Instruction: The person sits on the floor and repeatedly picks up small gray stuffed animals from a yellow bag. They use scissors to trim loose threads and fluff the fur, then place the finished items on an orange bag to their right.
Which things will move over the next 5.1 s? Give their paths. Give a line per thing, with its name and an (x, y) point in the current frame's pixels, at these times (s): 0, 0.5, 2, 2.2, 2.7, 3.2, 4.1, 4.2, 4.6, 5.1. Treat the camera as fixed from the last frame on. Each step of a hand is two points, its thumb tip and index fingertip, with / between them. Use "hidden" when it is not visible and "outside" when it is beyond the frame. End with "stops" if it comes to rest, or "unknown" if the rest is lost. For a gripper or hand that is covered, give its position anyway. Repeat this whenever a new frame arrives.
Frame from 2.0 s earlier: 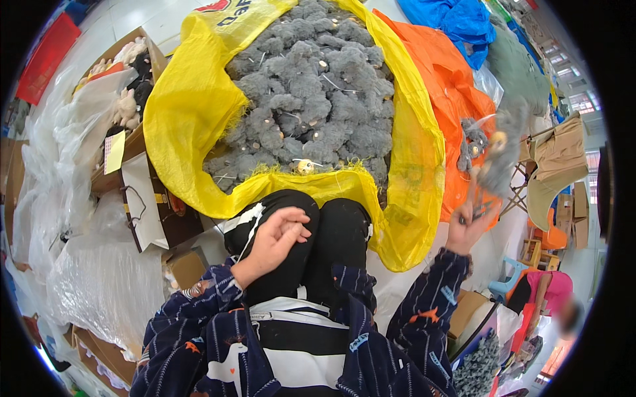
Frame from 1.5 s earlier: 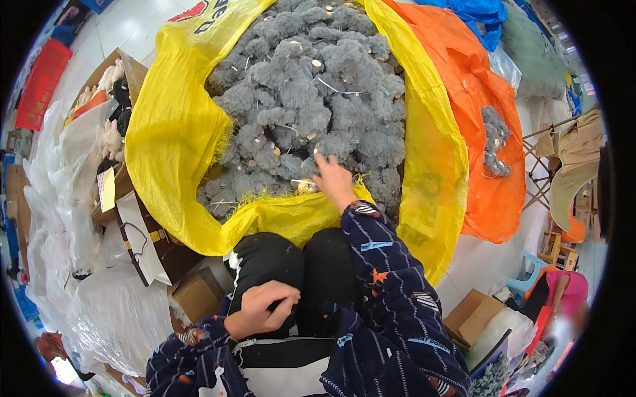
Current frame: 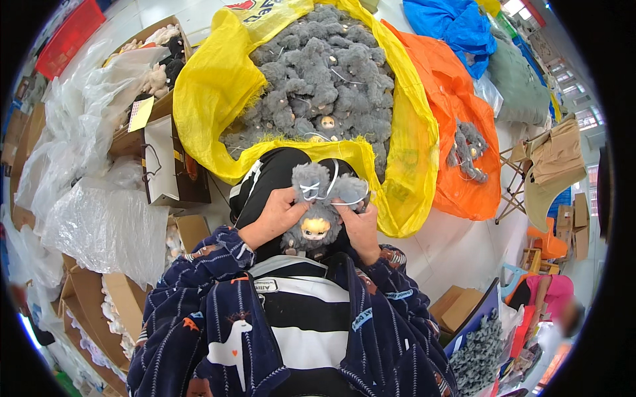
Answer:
gray plush bunny doll: (319, 214) (316, 214) (322, 179) (303, 162) (301, 161) (307, 159) (322, 189) (314, 188) (313, 179) (309, 176)
small black thread scissors: (362, 206) (362, 201) (352, 206) (349, 222) (346, 229) (304, 228) (326, 219) (320, 217) (324, 203) (352, 212)
left hand: (311, 204)/(315, 198) (300, 193)/(304, 172) (313, 220)/(312, 191) (308, 208)/(313, 186) (308, 204)/(309, 182) (314, 200)/(308, 181) (314, 235)/(323, 219) (313, 234)/(321, 219) (313, 222)/(311, 212) (313, 220)/(320, 207)
right hand: (335, 202)/(335, 199) (334, 195)/(336, 196) (334, 208)/(335, 207) (331, 222)/(336, 204) (348, 204)/(342, 214) (300, 235)/(307, 222) (322, 228)/(323, 188) (318, 225)/(321, 188) (314, 211)/(335, 177) (338, 216)/(340, 208)

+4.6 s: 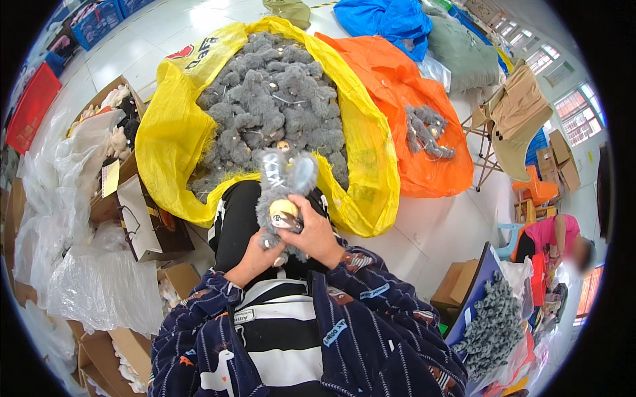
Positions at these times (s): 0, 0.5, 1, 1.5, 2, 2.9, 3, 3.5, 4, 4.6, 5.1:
gray plush bunny doll: (284, 203) (280, 202) (438, 94) (427, 126) stops
gray plush bunny doll: hidden hidden hidden hidden hidden (277, 168) (277, 168) (277, 168) (277, 168) (282, 154) (263, 199)
small black thread scissors: (289, 223) (317, 225) (306, 224) (296, 223) (291, 222) hidden hidden hidden hidden hidden (301, 240)
large yellow woven bag: (268, 124) (268, 124) (268, 124) (268, 124) (268, 124) (269, 137) (269, 141) (267, 159) (268, 162) (264, 145) (264, 145)
left hand: (286, 243)/(282, 234) (284, 241)/(289, 228) (283, 238)/(290, 226) (289, 243)/(294, 232) (288, 241)/(292, 243) (272, 235)/(274, 232) (245, 201)/(247, 202) (227, 218)/(228, 226) (203, 222)/(207, 225) (220, 192)/(223, 192) (275, 226)/(275, 212)
right hand: (282, 232)/(293, 197) (305, 232)/(305, 224) (455, 136)/(447, 132) (286, 227)/(283, 222) (296, 224)/(298, 222) (315, 187)/(315, 183) (320, 205)/(318, 201) (342, 261)/(343, 257) (348, 214)/(350, 206) (307, 165)/(310, 160) (296, 245)/(295, 231)

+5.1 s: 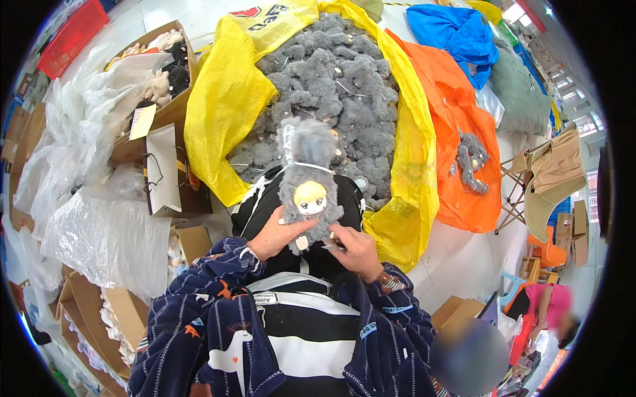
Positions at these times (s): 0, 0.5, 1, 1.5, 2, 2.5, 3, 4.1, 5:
gray plush bunny doll: (309, 189) (323, 202) (328, 230) (322, 228) (333, 223) (326, 199) (314, 175) (469, 165) (469, 165)
gray plush bunny doll: (353, 185) (353, 185) (353, 185) (353, 185) (353, 185) (353, 185) (353, 185) (353, 185) (375, 162)
small black thread scissors: (336, 241) hidden hidden hidden hidden (353, 241) (354, 235) hidden (417, 184)
left hand: (315, 221)/(317, 205) (319, 239)/(321, 218) (325, 225)/(332, 213) (319, 216)/(323, 205) (324, 258)/(330, 239) (321, 246)/(328, 226) (320, 220)/(322, 204) (315, 207)/(327, 209) (319, 206)/(324, 189)
right hand: (329, 244)/(332, 231) (357, 232)/(358, 229) (351, 217)/(351, 213) (349, 209)/(348, 205) (369, 203)/(364, 199) (343, 242)/(345, 236) (346, 240)/(348, 225) (376, 181)/(374, 189) (398, 176)/(394, 181)

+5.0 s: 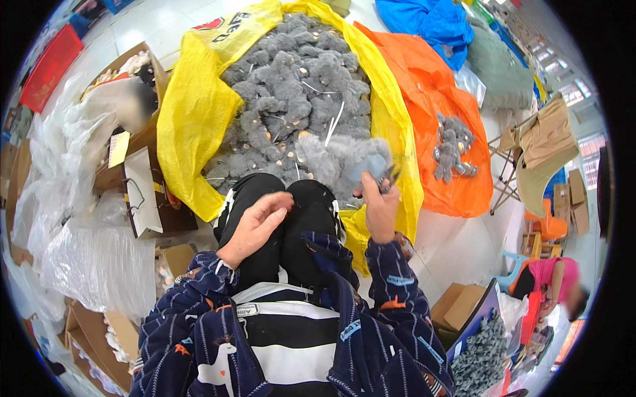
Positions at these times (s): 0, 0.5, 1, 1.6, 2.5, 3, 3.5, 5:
gray plush bunny doll: (340, 162) (288, 246) (294, 246) (295, 236) (307, 233) (317, 238) (311, 211) (273, 195)
small black thread scissors: (389, 180) (336, 227) (341, 225) hidden hidden hidden (335, 202) (320, 252)
left hand: (285, 214)/(290, 197) (287, 234)/(291, 222) (279, 226)/(286, 214) (294, 264)/(299, 247) (294, 253)/(301, 235) (288, 268)/(302, 255) (304, 244)/(303, 232) (288, 220)/(294, 213)
right hand: (366, 173)/(363, 180) (309, 230)/(309, 221) (311, 219)/(316, 207) (306, 257)/(311, 232) (316, 250)/(325, 221) (313, 251)/(328, 218) (305, 219)/(325, 200) (312, 251)/(315, 244)

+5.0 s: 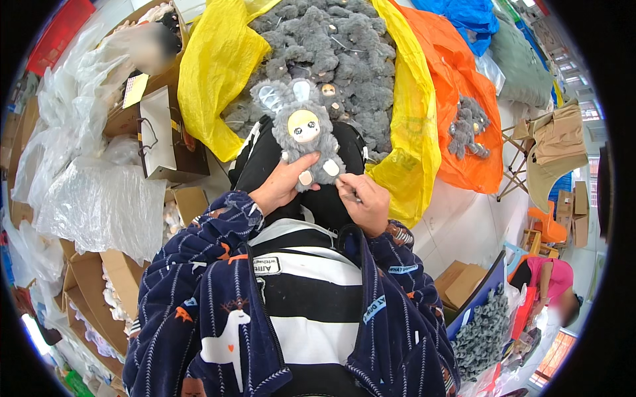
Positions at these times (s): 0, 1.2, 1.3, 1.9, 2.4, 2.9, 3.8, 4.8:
gray plush bunny doll: (303, 129) (301, 128) (300, 128) (308, 128) (302, 127) (302, 127) (304, 129) (281, 153)
small black thread scissors: (349, 189) (346, 177) (346, 178) (372, 202) (344, 180) (341, 178) (349, 169) hidden
left hand: (317, 154)/(322, 150) (313, 151)/(318, 149) (312, 151)/(318, 149) (319, 155)/(322, 151) (314, 152)/(320, 152) (313, 153)/(320, 153) (313, 159)/(316, 147) (282, 134)/(298, 131)
right hand: (340, 187)/(344, 178) (344, 186)/(353, 168) (345, 186)/(353, 169) (346, 208)/(357, 193) (343, 187)/(350, 172) (343, 183)/(346, 170) (340, 176)/(340, 178) (314, 193)/(326, 163)

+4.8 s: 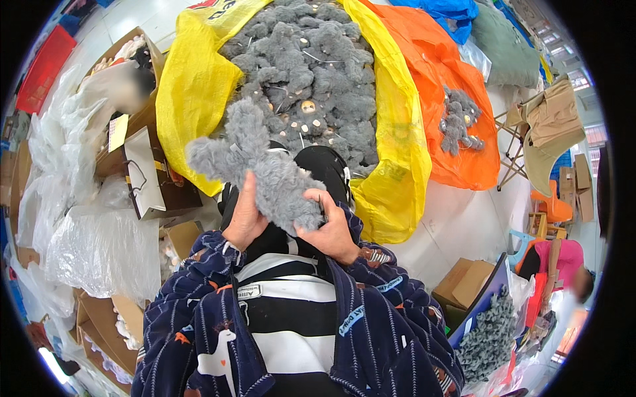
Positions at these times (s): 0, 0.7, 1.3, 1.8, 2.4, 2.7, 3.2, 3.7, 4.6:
gray plush bunny doll: (270, 177) (456, 119) stops
gray plush bunny doll: hidden (349, 169) (362, 142) (305, 211) (298, 208) (310, 202) (304, 179) (318, 196) (321, 198)
small black thread scissors: hidden hidden hidden hidden (336, 193) (353, 188) (338, 184) (322, 180) (342, 188)
left hand: (255, 173)/(273, 164) (281, 171)/(300, 168) (297, 171)/(311, 164) (305, 214)/(313, 201) (291, 195)/(296, 187) (305, 242)/(311, 213) (301, 215)/(302, 195) (307, 230)/(309, 205) (307, 233)/(309, 208)
right hand: (294, 228)/(303, 197) (357, 174)/(356, 170) (387, 147)/(384, 136) (348, 187)/(327, 168) (309, 195)/(308, 189) (330, 187)/(326, 182) (319, 215)/(322, 210) (319, 186)/(322, 176) (341, 197)/(343, 179)

